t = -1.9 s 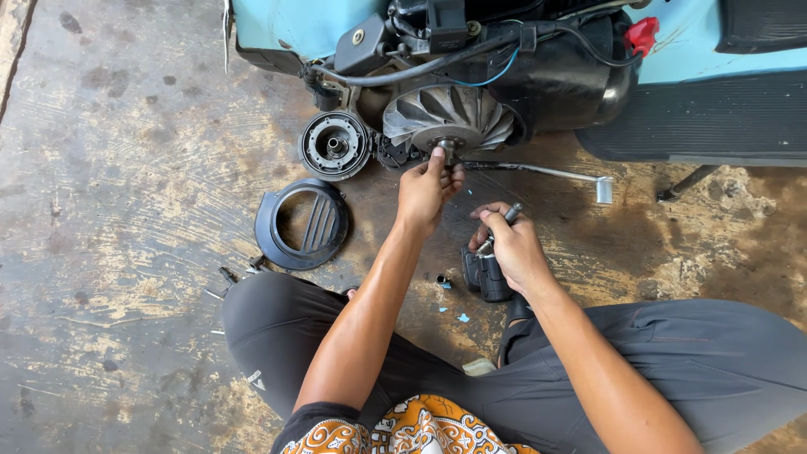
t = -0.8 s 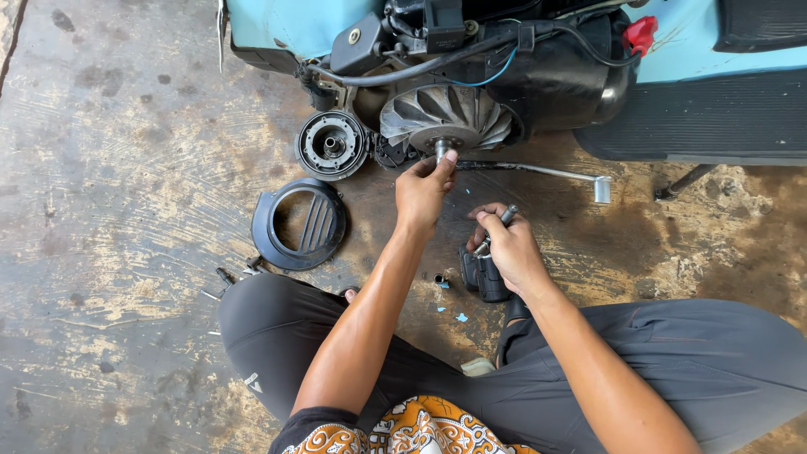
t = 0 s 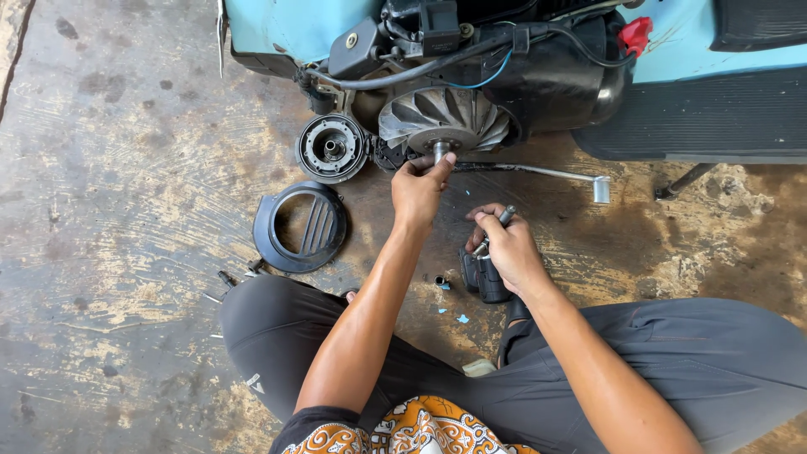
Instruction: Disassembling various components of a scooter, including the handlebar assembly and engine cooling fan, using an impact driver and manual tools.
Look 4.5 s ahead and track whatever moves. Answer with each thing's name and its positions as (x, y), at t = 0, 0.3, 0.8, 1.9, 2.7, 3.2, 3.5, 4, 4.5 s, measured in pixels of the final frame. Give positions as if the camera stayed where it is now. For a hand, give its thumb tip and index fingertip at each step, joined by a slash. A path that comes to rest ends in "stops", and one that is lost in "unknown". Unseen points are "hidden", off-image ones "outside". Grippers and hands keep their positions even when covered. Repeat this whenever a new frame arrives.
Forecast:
dark steel puller bolt: (503, 219) (504, 218) (504, 219) (505, 218) (507, 216) (508, 217) (509, 214) (520, 203) (520, 201)
left hand: (452, 157)/(435, 165) (452, 152)/(437, 165) (448, 155)/(431, 161) (432, 156)/(452, 166) (436, 154)/(446, 170) (443, 150)/(459, 174) (431, 149)/(459, 168) (450, 148)/(450, 168) (423, 143)/(458, 151)
right hand: (479, 215)/(468, 216) (479, 215)/(468, 214) (479, 215)/(467, 216) (481, 213)/(469, 214) (482, 213)/(470, 213) (483, 213)/(471, 214) (484, 211)/(472, 211) (499, 204)/(492, 201) (497, 203)/(487, 200)

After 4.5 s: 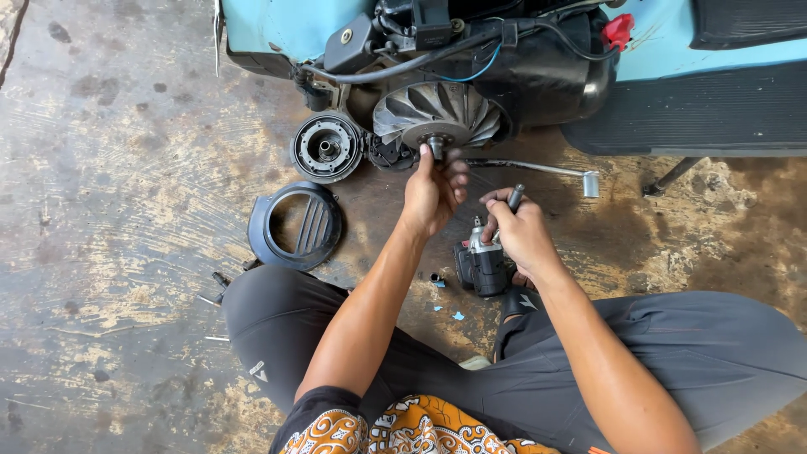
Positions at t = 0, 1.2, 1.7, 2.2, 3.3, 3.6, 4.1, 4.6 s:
dark steel puller bolt: (514, 201) (489, 189) (456, 183) (464, 173) (540, 203) (540, 202) (540, 214) (490, 215)
cordless impact driver: (484, 262) (484, 262) (482, 263) (491, 252) (620, 237) (628, 235) stops
left hand: (420, 145)/(454, 153) (485, 191)/(486, 182) (463, 189)/(467, 179) (467, 180)/(469, 175) (546, 208)/(543, 205) (546, 209)/(542, 204) (532, 223)/(531, 214) (493, 220)/(498, 213)
right hand: (493, 202)/(483, 200) (476, 198)/(488, 195) (457, 223)/(469, 195) (469, 250)/(495, 217) (607, 235)/(630, 204) (607, 223)/(644, 189) (547, 220)/(548, 205) (537, 230)/(542, 226)

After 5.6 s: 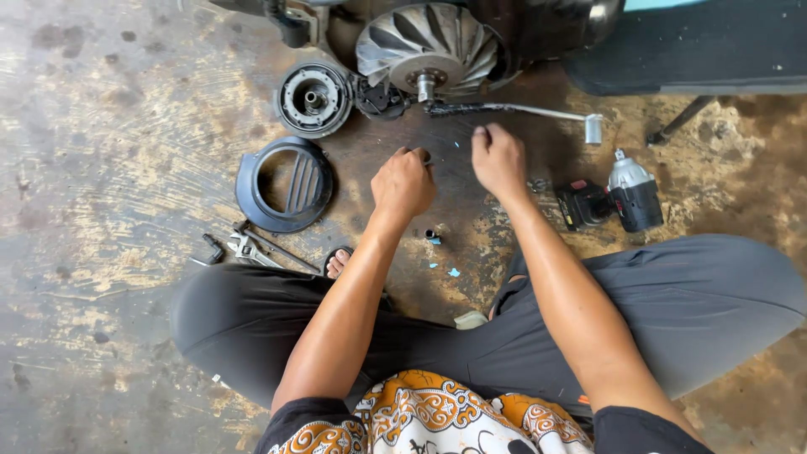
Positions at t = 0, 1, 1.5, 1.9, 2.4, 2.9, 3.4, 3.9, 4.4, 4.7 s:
dark steel puller bolt: (425, 158) (382, 147) (383, 148) hidden hidden hidden hidden hidden hidden hidden
silver adjustable wrench: (258, 255) (258, 255) (258, 255) (258, 255) (259, 241) (278, 240) (351, 159) (488, 117) (493, 110) (492, 108)
left hand: (430, 170)/(426, 164) (382, 154)/(384, 149) (384, 157)/(386, 155) (312, 219)/(307, 223) (299, 254)/(296, 260) (316, 243)/(322, 245) (389, 207)/(385, 198) (391, 95)/(382, 41) (401, 80)/(392, 41) (403, 83)/(392, 43)
right hand: (478, 131)/(475, 142) (432, 79)/(430, 94) (431, 93)/(416, 124) (314, 182)/(327, 206) (305, 217)/(312, 227) (295, 222)/(306, 219) (361, 140)/(364, 146) (475, 107)/(474, 85) (483, 111)/(483, 98) (478, 113)/(482, 101)

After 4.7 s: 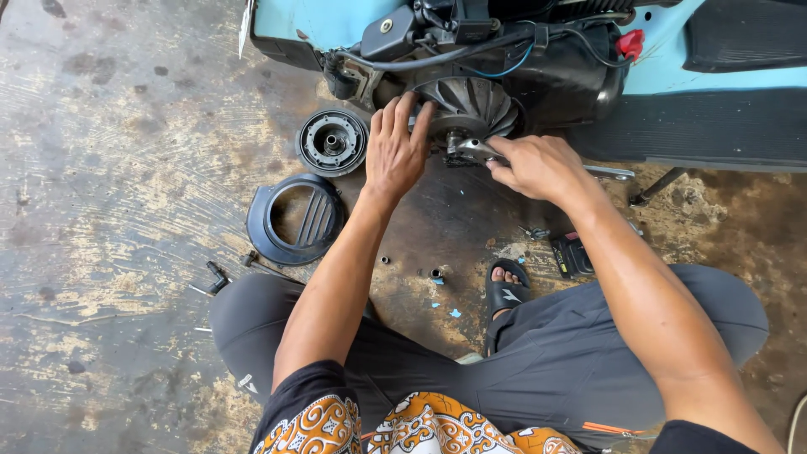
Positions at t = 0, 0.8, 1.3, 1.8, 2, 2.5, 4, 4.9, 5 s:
silver adjustable wrench: (536, 161) (526, 162) (497, 180) (452, 189) (453, 198) (501, 192) (534, 172) stops
left hand: (429, 134)/(429, 101) (419, 124)/(438, 98) (429, 146)/(435, 104) (436, 136)/(429, 101) (432, 137)/(427, 99) (437, 150)/(412, 111) (454, 143)/(437, 100) stops
right hand: (497, 166)/(499, 156) (482, 167)/(495, 165) (462, 182)/(481, 180) (445, 179)/(432, 206) (445, 185)/(441, 212) (477, 179)/(491, 185) (492, 173)/(497, 160) stops

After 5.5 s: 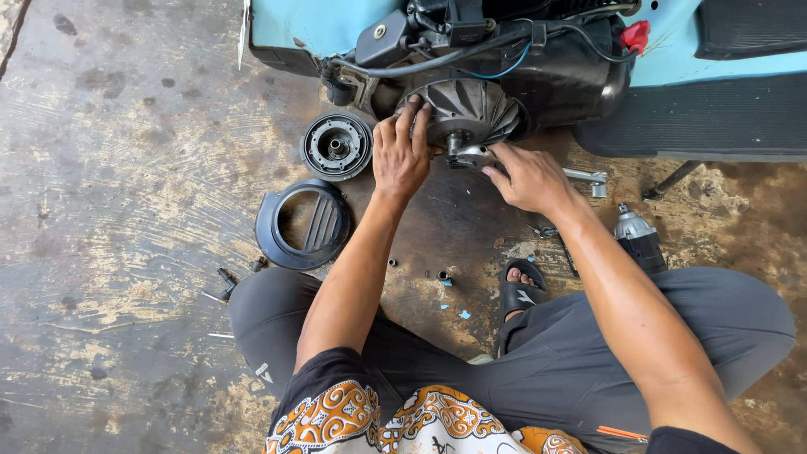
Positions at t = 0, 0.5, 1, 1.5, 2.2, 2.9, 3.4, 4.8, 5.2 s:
silver adjustable wrench: (526, 166) (523, 166) (518, 167) (511, 170) (510, 168) (453, 188) (453, 193) (519, 179) (534, 175)
left hand: (444, 141)/(427, 102) (446, 138)/(426, 101) (446, 143)/(427, 101) (446, 141)/(426, 99) (447, 137)/(424, 98) (451, 140)/(422, 101) (435, 136)/(428, 102) (444, 132)/(445, 86) (440, 126)/(426, 94)
right hand: (492, 171)/(492, 156) (481, 173)/(491, 156) (473, 172)/(489, 160) (476, 172)/(485, 163) (466, 169)/(485, 163) (448, 171)/(436, 196) (451, 170)/(439, 191) (482, 175)/(499, 178) (492, 168)/(509, 166)

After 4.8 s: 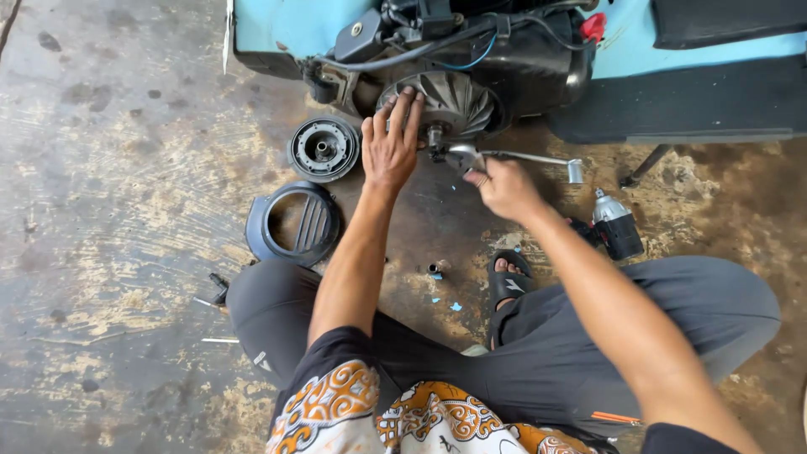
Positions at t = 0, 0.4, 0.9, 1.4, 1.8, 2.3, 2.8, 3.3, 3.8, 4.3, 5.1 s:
silver threaded puller sleeve: (435, 137) (435, 137) (435, 137) (435, 145) (437, 145) (436, 147) (438, 155) (436, 145) stops
silver adjustable wrench: (498, 179) (512, 175) (511, 159) (516, 154) (513, 151) (511, 163) (451, 196) (478, 197) (511, 179) (518, 178) (522, 153)
finned metal flywheel fan: (438, 107) (437, 109) (434, 111) (436, 117) (441, 118) (441, 122) (441, 124) (434, 116) (429, 117) (445, 114) (442, 117)
left hand: (425, 138)/(421, 94) (421, 133)/(404, 103) (428, 149)/(388, 129) (425, 155)/(399, 114) (427, 152)/(409, 115) (432, 150)/(405, 121) (429, 146)/(401, 128) (424, 142)/(395, 123) (416, 161)/(389, 134) (415, 120)/(446, 94) (405, 154)/(369, 114)
right hand: (462, 177)/(479, 180) (472, 170)/(489, 168) (468, 166)/(484, 160) (477, 164)/(478, 155) (471, 165)/(466, 153) (459, 173)/(484, 168) (430, 183)/(440, 196) (449, 187)/(461, 211) (470, 180)/(481, 163) (480, 176)/(486, 169) (481, 161)/(483, 153)

